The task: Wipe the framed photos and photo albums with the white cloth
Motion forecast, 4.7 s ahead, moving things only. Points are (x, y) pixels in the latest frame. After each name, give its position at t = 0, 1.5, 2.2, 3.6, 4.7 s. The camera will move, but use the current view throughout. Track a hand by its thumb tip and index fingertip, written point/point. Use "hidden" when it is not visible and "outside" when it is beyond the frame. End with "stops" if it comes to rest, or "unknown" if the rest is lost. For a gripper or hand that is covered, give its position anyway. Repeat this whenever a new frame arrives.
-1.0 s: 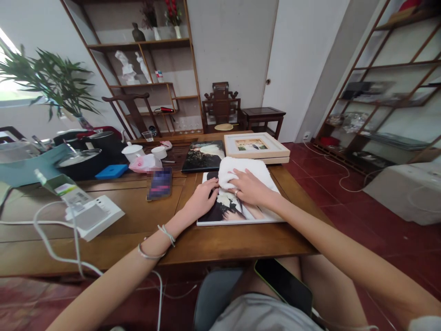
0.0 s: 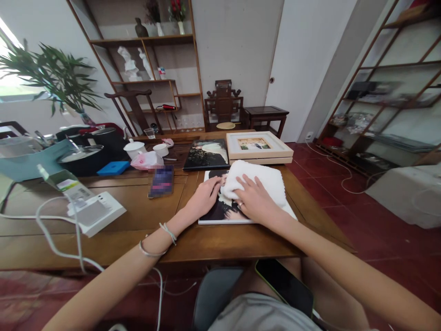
white fluffy cloth: (255, 182) (247, 171) (282, 192) (289, 213) (273, 202)
right hand: (240, 200)/(233, 193) (236, 177)/(233, 181) (276, 211)/(266, 208) (289, 238)/(276, 239) (265, 227)/(252, 226)

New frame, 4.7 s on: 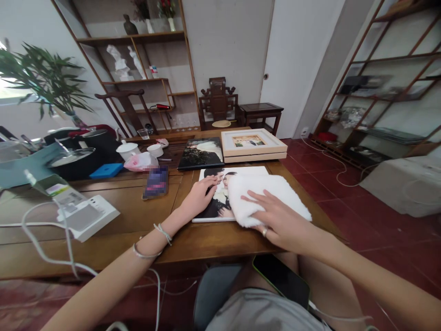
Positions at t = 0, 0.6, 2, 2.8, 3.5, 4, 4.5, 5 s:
white fluffy cloth: (267, 199) (256, 176) (252, 177) (259, 193) (245, 171) (249, 183) (253, 201) (248, 185)
right hand: (260, 223)/(247, 224) (250, 192)/(239, 191) (246, 194)/(235, 193) (253, 216)/(240, 215) (240, 187)/(231, 189) (243, 204)/(231, 202) (249, 229)/(237, 228) (242, 204)/(231, 202)

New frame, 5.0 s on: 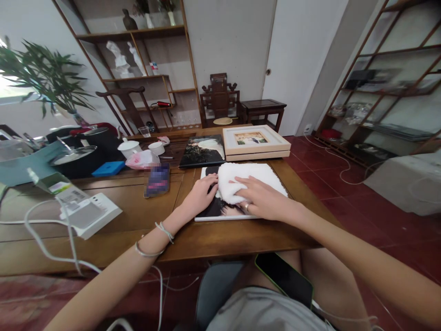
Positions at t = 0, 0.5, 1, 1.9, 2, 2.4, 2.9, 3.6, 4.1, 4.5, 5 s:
white fluffy cloth: (250, 183) (244, 166) (262, 206) (236, 205) (240, 211) (261, 179) (222, 164) (278, 175) (275, 197) (270, 169) (274, 190)
left hand: (218, 185)/(224, 185) (219, 185)/(223, 184) (219, 185)/(223, 183) (209, 171)/(216, 171) (210, 172)/(218, 173) (223, 187)/(226, 185) (224, 187)/(226, 189) (226, 190)/(226, 184) (225, 188)/(226, 182) stops
right hand: (244, 203)/(233, 201) (237, 180)/(228, 181) (253, 232)/(240, 228) (236, 233)/(222, 231) (245, 238)/(229, 238) (251, 193)/(242, 194) (211, 169)/(211, 174) (272, 191)/(263, 189) (277, 221)/(263, 221) (267, 184)/(259, 184) (265, 215)/(259, 215)

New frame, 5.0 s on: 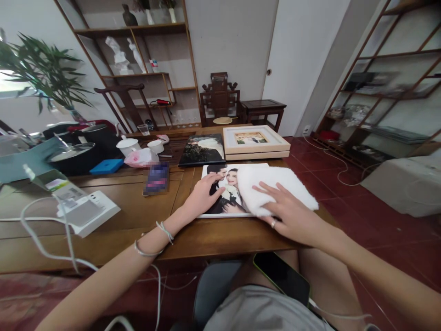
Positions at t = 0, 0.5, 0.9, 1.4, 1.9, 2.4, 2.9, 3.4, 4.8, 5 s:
white fluffy cloth: (274, 190) (267, 177) (266, 174) (261, 196) (261, 169) (260, 202) (254, 168) (257, 195) (256, 188) (257, 188)
right hand: (265, 215)/(258, 215) (259, 197)/(249, 193) (251, 193)/(249, 190) (255, 223)/(246, 218) (254, 186)/(245, 182) (256, 230)/(245, 226) (244, 183)/(237, 179) (254, 220)/(244, 217) (256, 213)/(244, 210) (256, 213)/(245, 209)

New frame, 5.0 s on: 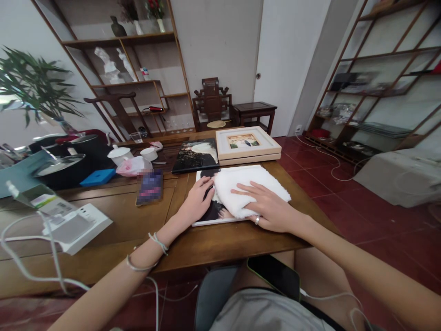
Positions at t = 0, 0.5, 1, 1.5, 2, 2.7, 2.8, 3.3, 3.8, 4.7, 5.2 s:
white fluffy cloth: (250, 191) (250, 192) (250, 191) (250, 184) (253, 196) (250, 179) (253, 189) (249, 186) (245, 182) (238, 171) (248, 202)
right hand: (251, 216)/(240, 213) (251, 217)/(239, 214) (250, 217)/(239, 213) (246, 204)/(237, 200) (249, 221)/(237, 219) (242, 198)/(233, 194) (245, 211)/(235, 208) (245, 208)/(235, 205) (239, 202)/(230, 198) (229, 187)/(223, 184) (242, 229)/(231, 227)

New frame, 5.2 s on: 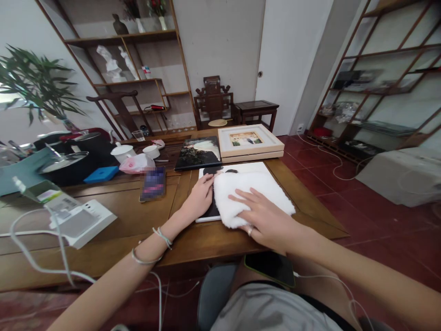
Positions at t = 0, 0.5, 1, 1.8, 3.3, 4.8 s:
white fluffy cloth: (252, 198) (257, 173) (234, 203) (228, 177) (312, 175) (260, 172)
white wedding photo panel with yellow stand: (239, 190) (239, 190) (240, 190) (240, 190) (265, 148) (234, 200)
left hand: (212, 186)/(220, 178) (211, 186)/(219, 179) (200, 170)/(208, 168) (196, 169)/(202, 166) (207, 169)/(214, 171) (209, 183)/(195, 190)
right hand: (246, 224)/(234, 222) (246, 190)/(239, 186) (231, 230)/(220, 227) (216, 192)/(211, 192) (292, 153)/(295, 145) (255, 191)/(248, 188)

